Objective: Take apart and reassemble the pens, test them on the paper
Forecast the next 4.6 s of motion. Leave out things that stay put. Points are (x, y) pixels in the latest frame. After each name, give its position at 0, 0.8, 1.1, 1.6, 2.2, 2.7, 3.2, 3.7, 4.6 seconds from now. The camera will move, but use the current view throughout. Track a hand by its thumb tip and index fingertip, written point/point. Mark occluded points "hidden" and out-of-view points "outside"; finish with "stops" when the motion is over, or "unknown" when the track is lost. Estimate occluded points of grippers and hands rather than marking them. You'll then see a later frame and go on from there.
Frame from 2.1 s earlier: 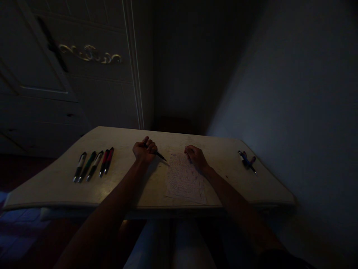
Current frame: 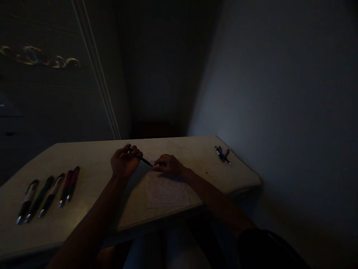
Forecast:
dark green pen: (140, 158) (152, 153) (163, 153) (222, 158) stops
red pen (barrel): (73, 184) (73, 184) (73, 184) (73, 184) (73, 184) (73, 184) (73, 184) (72, 183) (154, 149)
left hand: (128, 147)/(128, 146) (139, 146)/(136, 147) (148, 150)/(146, 150) (147, 151)/(146, 152) (151, 160)/(149, 162) (140, 171)/(139, 174) (82, 190)/(76, 191) (73, 195)/(72, 201) (145, 158)/(141, 159)
right hand: (152, 171)/(154, 167) (161, 157)/(162, 159) (177, 156)/(178, 157) (227, 164)/(226, 167) (226, 163)/(234, 162) (228, 164)/(228, 161) (226, 165)/(227, 163) (228, 166)/(226, 165) (192, 174)/(190, 165)

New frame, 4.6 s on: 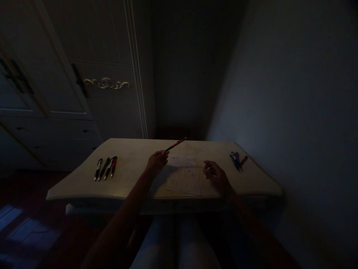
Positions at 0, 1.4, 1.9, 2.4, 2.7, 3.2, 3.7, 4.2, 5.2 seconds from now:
red pen (barrel): (174, 146) (174, 147) (179, 148) (178, 149) (177, 148) (177, 151) (179, 151) (179, 152) (178, 149)
left hand: (167, 152)/(164, 152) (170, 146)/(168, 146) (175, 148)/(173, 147) (174, 147)/(173, 150) (173, 147)/(172, 149) (176, 151)/(175, 149) (176, 152)/(176, 149) (176, 153)/(176, 152) (173, 150)/(174, 147)
right hand: (204, 169)/(203, 162) (184, 143)/(184, 152) (188, 142)/(190, 152) (188, 142)/(188, 152) (185, 145)/(184, 153) (181, 154)/(177, 151) (183, 154)/(179, 153) (183, 155)/(179, 154) (182, 152)/(182, 151)

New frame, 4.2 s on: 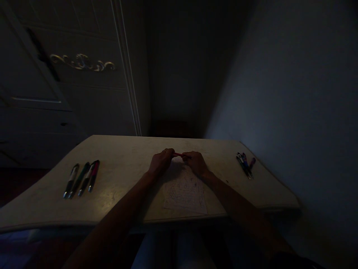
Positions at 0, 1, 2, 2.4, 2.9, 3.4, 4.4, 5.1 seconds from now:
left hand: (175, 156)/(175, 155) (171, 152)/(173, 148) (173, 151)/(170, 157) (176, 155)/(172, 149) (173, 159)/(173, 156) (171, 156)/(170, 153) (168, 151)/(168, 151) (169, 147)/(168, 156)
right hand: (183, 158)/(178, 156) (182, 155)/(182, 154) (184, 153)/(186, 153) (187, 153)/(189, 154) (188, 152)/(188, 150) (186, 154)/(186, 150) (192, 145)/(190, 154) (191, 146)/(192, 152)

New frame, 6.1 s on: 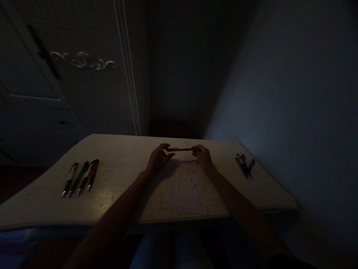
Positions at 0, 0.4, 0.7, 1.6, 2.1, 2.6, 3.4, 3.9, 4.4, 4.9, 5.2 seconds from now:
red pen (barrel): (178, 149) (176, 151) (177, 151) (173, 151) (171, 154) stops
thin ink refill: hidden hidden hidden hidden (184, 156) (184, 158) (182, 159) (180, 161) stops
left hand: (174, 153)/(170, 148) (170, 148)/(167, 159) (172, 150)/(170, 153) (169, 152)/(170, 151) (167, 153)/(168, 151) (166, 151)/(167, 150) (167, 157)/(168, 153) (173, 163)/(173, 163) (171, 161)/(171, 162) stops
right hand: (193, 147)/(192, 151) (192, 148)/(192, 151) (192, 147)/(192, 150) (193, 149)/(194, 150) (195, 152)/(194, 153) (196, 153)/(195, 153) (194, 154)/(193, 154) (193, 154)/(193, 154) (194, 156)/(192, 155) (196, 155)/(194, 154) (196, 153)/(195, 152)

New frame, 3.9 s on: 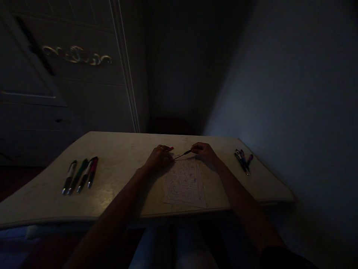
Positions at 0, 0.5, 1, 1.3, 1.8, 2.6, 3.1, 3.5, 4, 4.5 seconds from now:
black pen grip section: (189, 152) (191, 152) (192, 152) (191, 150) (189, 147) (179, 151) stops
left hand: (172, 160)/(172, 160) (170, 158)/(171, 159) (168, 158)/(169, 159) (168, 157)/(168, 158) (170, 157)/(169, 156) (175, 152)/(176, 151) (172, 153)/(174, 152) (171, 150)/(173, 152) (174, 151)/(174, 153) (174, 145)/(173, 155)
right hand: (192, 151)/(192, 150) (193, 152)/(192, 151) (195, 151)/(193, 151) (195, 149)/(194, 148) (194, 148)/(192, 146) (183, 147)/(182, 154) (181, 152)/(180, 155) (180, 151)/(177, 151) (183, 155)/(180, 156) (182, 152)/(178, 154)

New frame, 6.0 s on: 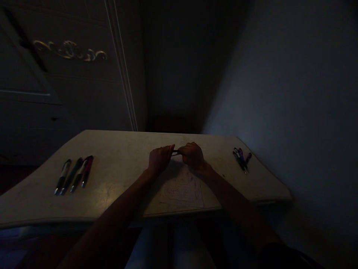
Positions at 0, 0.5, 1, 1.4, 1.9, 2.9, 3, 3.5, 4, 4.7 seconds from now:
black pen grip section: (176, 151) (174, 148) (178, 146) (179, 147) (179, 149) (176, 148) (176, 148) (176, 149) (169, 151) (167, 151)
left hand: (174, 147)/(171, 153) (172, 147)/(171, 150) (176, 149)/(177, 147) (177, 150)/(177, 149) (178, 152)/(176, 147) (174, 149)/(173, 151) (174, 149)/(172, 153) (172, 149)/(173, 150) (168, 152)/(168, 150) (149, 147)/(155, 149)
right hand: (181, 153)/(179, 155) (176, 150)/(173, 149) (182, 142)/(183, 152) (183, 139)/(186, 151) (183, 140)/(187, 151) (181, 146)/(180, 151) (181, 148)/(179, 149) (180, 152)/(180, 146) (190, 143)/(190, 144) unknown

